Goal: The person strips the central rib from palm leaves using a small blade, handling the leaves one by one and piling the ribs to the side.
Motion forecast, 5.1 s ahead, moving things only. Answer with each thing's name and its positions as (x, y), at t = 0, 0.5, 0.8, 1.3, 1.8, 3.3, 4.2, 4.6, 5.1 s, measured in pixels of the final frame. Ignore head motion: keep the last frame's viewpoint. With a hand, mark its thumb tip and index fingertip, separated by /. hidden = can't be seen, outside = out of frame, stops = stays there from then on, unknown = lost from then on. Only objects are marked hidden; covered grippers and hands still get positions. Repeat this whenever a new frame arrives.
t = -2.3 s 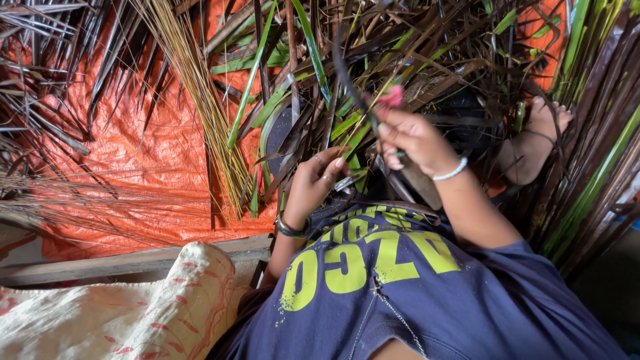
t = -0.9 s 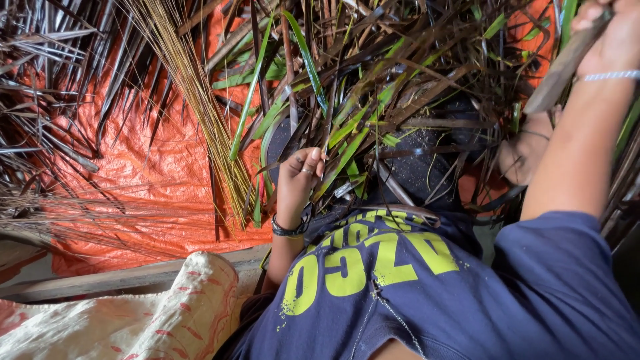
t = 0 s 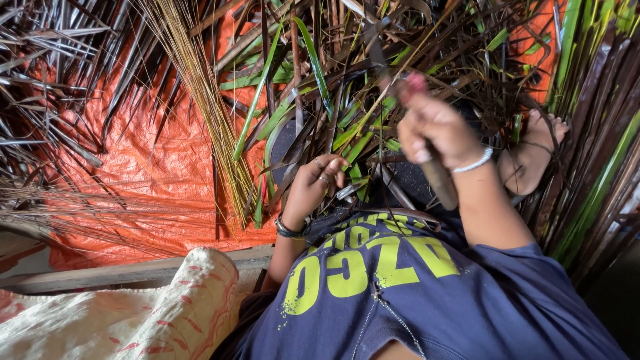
curved knife with wooden handle: (402, 108) (453, 89) (391, 142) (406, 118) (402, 130) (415, 120) (381, 145) (396, 130) (410, 113)
palm leaf rib: (380, 100) (411, 89) (408, 93) (403, 99) (396, 92) (397, 93) (380, 93) (382, 94) (389, 92)
left hand: (339, 162)/(348, 166) (329, 167)/(335, 167) (338, 167)/(349, 168) (341, 167)/(350, 178) (338, 170)/(335, 185) (341, 173)/(347, 168) (324, 172)/(326, 158) (333, 172)/(339, 158) (336, 174)/(341, 168)
right hand: (409, 112)/(403, 120) (456, 69)/(448, 56) (389, 130)/(383, 139) (402, 131)/(398, 131) (398, 134)/(393, 133) (413, 113)/(401, 109) (382, 147)/(370, 141) (398, 128)/(379, 121) (407, 109)/(389, 95)

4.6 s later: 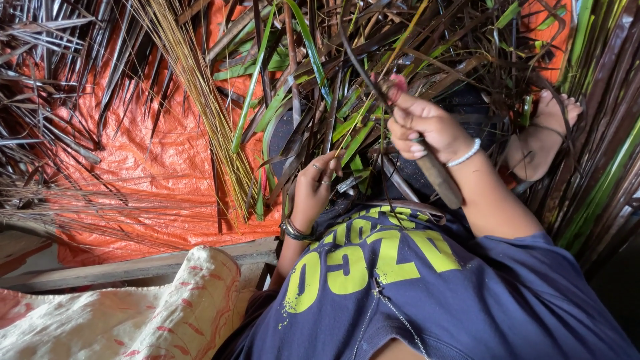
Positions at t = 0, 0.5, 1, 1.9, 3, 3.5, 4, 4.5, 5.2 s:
curved knife with wooden handle: (398, 118) (413, 100) (470, 64) (361, 169) (363, 157) (374, 145) (410, 105) (400, 115) (413, 97)
palm leaf rib: (383, 80) (390, 78) (397, 88) (400, 87) (364, 87) (365, 89) (388, 92) (384, 105) (382, 108)
left hand: (333, 164)/(339, 150) (336, 167)/(341, 160) (322, 175)/(329, 170) (331, 168)/(341, 183) (328, 168)/(342, 176) (327, 188)/(328, 198) (326, 173)/(335, 176) (328, 179)/(335, 188) (317, 187)/(322, 196)
right hand: (399, 117)/(380, 109) (409, 96)/(391, 82) (460, 58)/(461, 66) (364, 166)/(364, 169) (364, 154)/(343, 141) (382, 139)/(357, 121) (411, 106)/(393, 79) (402, 115)/(383, 98) (416, 100)/(398, 90)

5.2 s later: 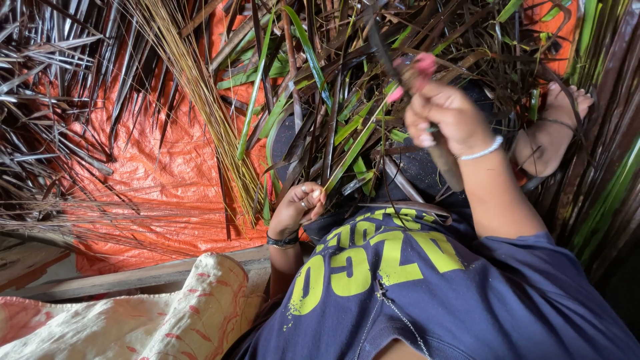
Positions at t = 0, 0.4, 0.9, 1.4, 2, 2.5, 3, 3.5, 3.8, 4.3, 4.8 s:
curved knife with wooden handle: (410, 98) (397, 113) (380, 134) (369, 145) (369, 156) (364, 166) (400, 119) (375, 145) (397, 133) (394, 135) (416, 112)
palm leaf rib: (380, 110) (385, 103) (373, 119) (378, 114) (370, 111) (370, 98) (385, 103) (374, 119) (384, 117) (384, 118) (391, 113)
left hand: (320, 190)/(326, 199) (337, 169)/(351, 169) (343, 170)/(349, 170) (342, 172)/(349, 170) (339, 175)/(345, 171) (342, 177)/(347, 171) (342, 184)/(349, 176) (336, 178)/(346, 188) (335, 181)/(344, 191) (336, 187)/(346, 194) (336, 174)/(345, 180)
right hand: (413, 101)/(394, 92) (404, 117)/(383, 101) (384, 135)/(364, 124) (381, 145)/(364, 141) (375, 155)/(351, 144) (371, 169)/(346, 154) (407, 120)/(384, 106) (385, 147)/(362, 134) (401, 131)/(373, 109) (396, 136)/(375, 120) (417, 112)/(397, 87)

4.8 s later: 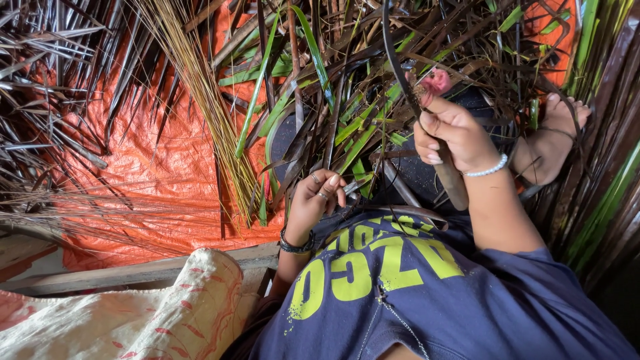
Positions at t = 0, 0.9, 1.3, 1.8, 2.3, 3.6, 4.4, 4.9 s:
curved knife with wooden handle: (420, 118) (435, 106) (373, 160) (361, 173) (358, 179) (361, 175) (382, 151) (481, 87)
palm leaf rib: (395, 118) (395, 113) (384, 121) (384, 120) (389, 120) (399, 119) (382, 126) (401, 115)
left hand: (337, 176)/(345, 182) (327, 173)/(332, 172) (332, 174)/(341, 179) (335, 176)/(345, 185) (337, 180)/(346, 192) (335, 177)/(344, 187) (333, 182)/(340, 189) (322, 183)/(330, 193)
right hand: (420, 118)/(402, 93) (436, 102)/(415, 88) (378, 159)/(354, 144) (370, 176)/(346, 163) (364, 182)/(340, 162) (367, 176)/(347, 167) (385, 155)/(362, 140) (477, 85)/(479, 69)

